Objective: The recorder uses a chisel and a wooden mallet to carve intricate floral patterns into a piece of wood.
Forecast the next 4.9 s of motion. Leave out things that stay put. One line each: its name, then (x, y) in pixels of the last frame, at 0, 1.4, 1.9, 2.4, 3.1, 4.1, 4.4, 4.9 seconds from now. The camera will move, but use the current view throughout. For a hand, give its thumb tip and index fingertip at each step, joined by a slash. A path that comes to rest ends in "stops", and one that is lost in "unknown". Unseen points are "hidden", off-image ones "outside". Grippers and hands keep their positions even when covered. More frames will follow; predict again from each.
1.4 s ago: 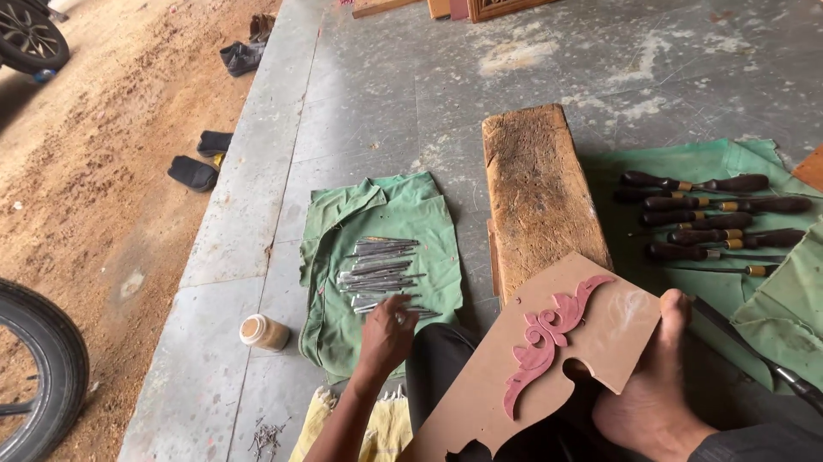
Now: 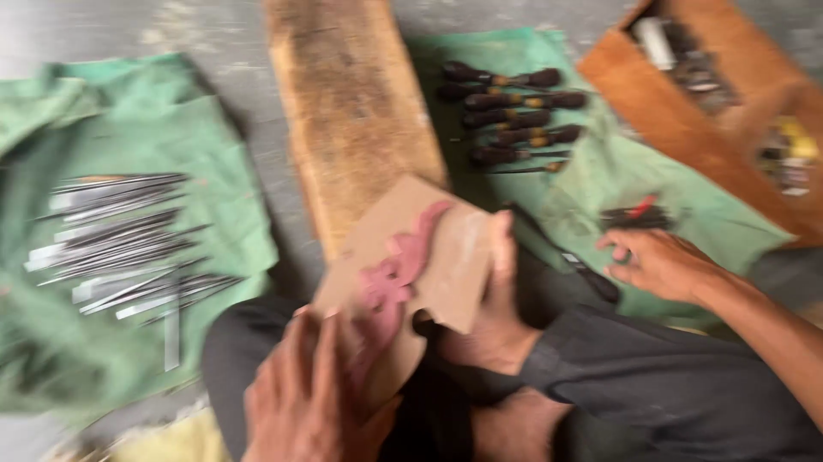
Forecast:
brown board with pink floral carving: (350, 366) hidden hidden (406, 282) (355, 356) (352, 346) (364, 340) (353, 353)
light green cloth: (656, 218) (656, 218) (644, 157) (596, 224) (747, 390) (671, 261) stops
right hand: (610, 273)/(603, 246) (556, 98)/(549, 96) (508, 108)/(507, 104) (511, 224)/(482, 215) (577, 262)/(485, 244) (587, 207)/(583, 190) (521, 178)/(507, 151) (550, 154)/(536, 134)

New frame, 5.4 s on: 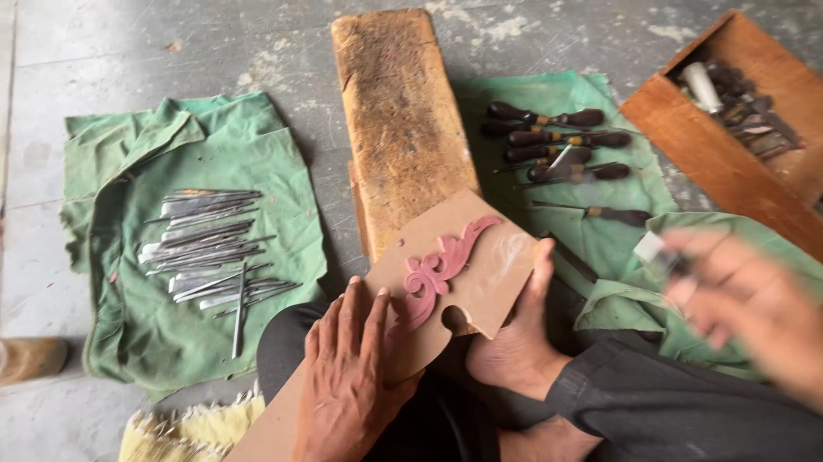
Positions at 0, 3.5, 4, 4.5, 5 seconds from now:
dark-handled gouge with silver ferrule: hidden hidden (605, 117) (719, 244) (728, 447)
dark-handled chisel with silver collar: (666, 261) (617, 208) stops
right hand: (684, 292)/(675, 244) (537, 151)/(532, 135) (555, 186)/(551, 173) (673, 286)/(667, 262) (629, 390)/(642, 357)

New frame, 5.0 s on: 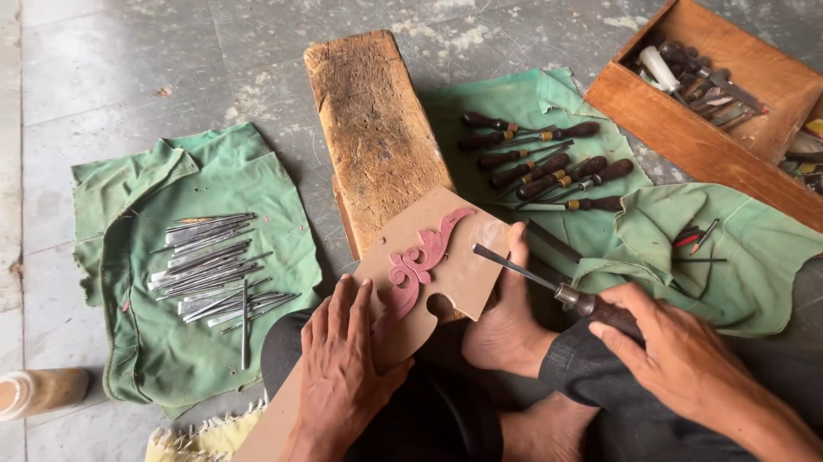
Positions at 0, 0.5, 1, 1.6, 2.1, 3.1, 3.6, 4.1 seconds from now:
brown board with pink floral carving: (363, 321) (335, 281) (335, 219) (397, 203) (407, 213) (388, 201) (374, 178) (374, 178)
dark-handled gouge with silver ferrule: (566, 295) (538, 220) (464, 224) (483, 304) (513, 291) (553, 209) (536, 204) (536, 204)
left hand: (408, 364)/(362, 276) (377, 317)/(367, 221) (324, 249)/(373, 180) (442, 328)/(366, 269) (430, 342)/(365, 268) (430, 347)/(360, 279) (414, 323)/(397, 281) (443, 388)/(387, 285)
right hand: (594, 329)/(604, 298) (550, 259)/(561, 235) (477, 240)/(480, 221) (485, 319)/(499, 291) (515, 297)/(525, 277) (574, 232)/(570, 208) unknown

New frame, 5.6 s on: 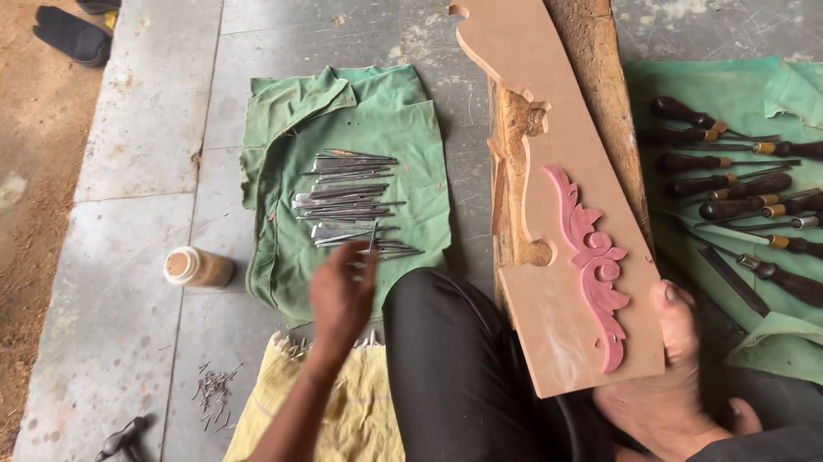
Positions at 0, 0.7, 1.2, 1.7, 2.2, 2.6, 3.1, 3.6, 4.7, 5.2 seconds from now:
wooden block mallet: hidden (776, 247) outside outside outside outside (808, 302) (722, 268) (716, 253) (762, 176)
thin steel carving chisel: hidden hidden hidden (337, 183) (561, 233) (574, 230) (584, 249) hidden hidden hidden
left hand: (374, 253)/(367, 243) (369, 210)/(339, 186) (319, 210)/(329, 189) (318, 190)/(318, 190) (560, 239)/(561, 225) (599, 259)/(576, 236) (598, 280)/(585, 264) (590, 307)/(614, 290) (615, 301)/(641, 297) (605, 286)/(602, 275)

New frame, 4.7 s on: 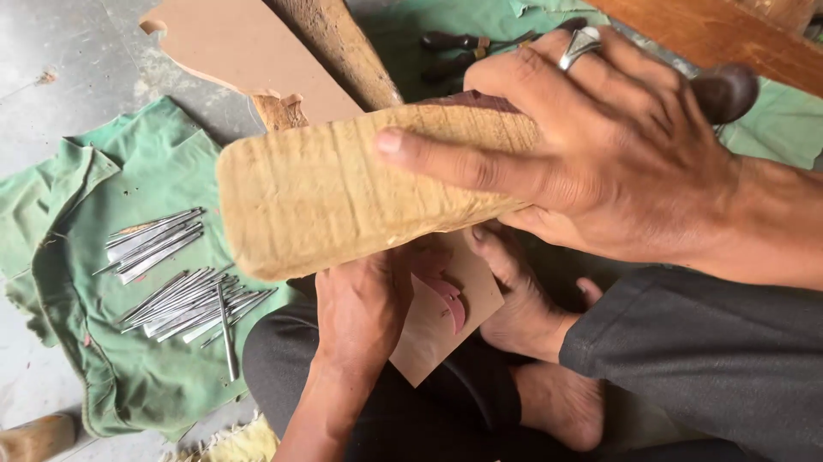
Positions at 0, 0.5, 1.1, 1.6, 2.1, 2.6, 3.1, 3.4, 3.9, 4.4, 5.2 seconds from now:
wooden block mallet: (383, 186) (302, 116) (402, 157) (431, 113) (394, 162) (382, 160) (386, 182) (367, 120) (457, 137) (574, 128) (525, 141)
thin steel carving chisel: hidden hidden hidden (388, 195) (365, 223) (343, 251) (368, 240) (382, 233) (405, 223) (346, 212) (372, 194)
left hand: (401, 249)/(415, 237) (394, 238)/(384, 230) (401, 240)/(402, 224) (401, 214)/(387, 204) (398, 236)/(386, 225) (386, 249)/(371, 231) (385, 252)/(381, 242) (395, 241)/(391, 229) (412, 244)/(401, 220) (374, 222)/(362, 189) (376, 227)/(379, 207)
right hand: (462, 196)/(387, 168) (454, 194)/(406, 57) (476, 172)/(400, 112) (510, 191)/(439, 84) (469, 205)/(415, 121) (477, 226)/(408, 126) (474, 234)/(405, 147) (451, 205)/(433, 80) (518, 210)/(451, 128) (634, 194)/(580, 80) (581, 219)/(548, 83)

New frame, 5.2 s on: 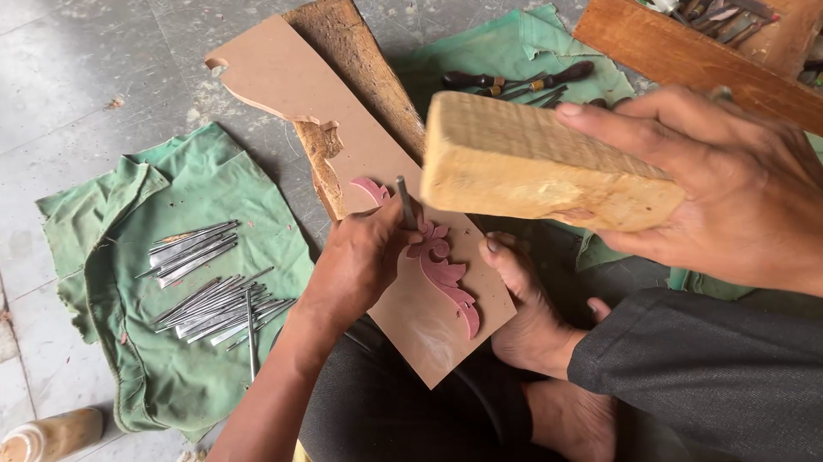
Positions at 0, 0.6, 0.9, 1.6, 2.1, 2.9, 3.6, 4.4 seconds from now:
wooden block mallet: (550, 164) (461, 181) (459, 166) (451, 179) (447, 153) (585, 143) (521, 138) (537, 140)
thin steel carving chisel: (408, 208) hidden hidden hidden hidden (426, 186) (425, 191) (418, 163)
left hand: (409, 239)/(413, 220) (397, 259)/(439, 225) (415, 242)/(431, 221) (415, 250)/(438, 220) (407, 250)/(432, 227) (434, 217)/(438, 211) (437, 213)/(430, 210) (434, 209)/(429, 207)
right hand: (602, 237)/(573, 114) (515, 250)/(471, 165) (518, 235)/(485, 133) (507, 226)/(465, 163) (499, 233)/(486, 124) (631, 232)/(613, 106) (577, 220)/(543, 116) (580, 227)/(555, 103)

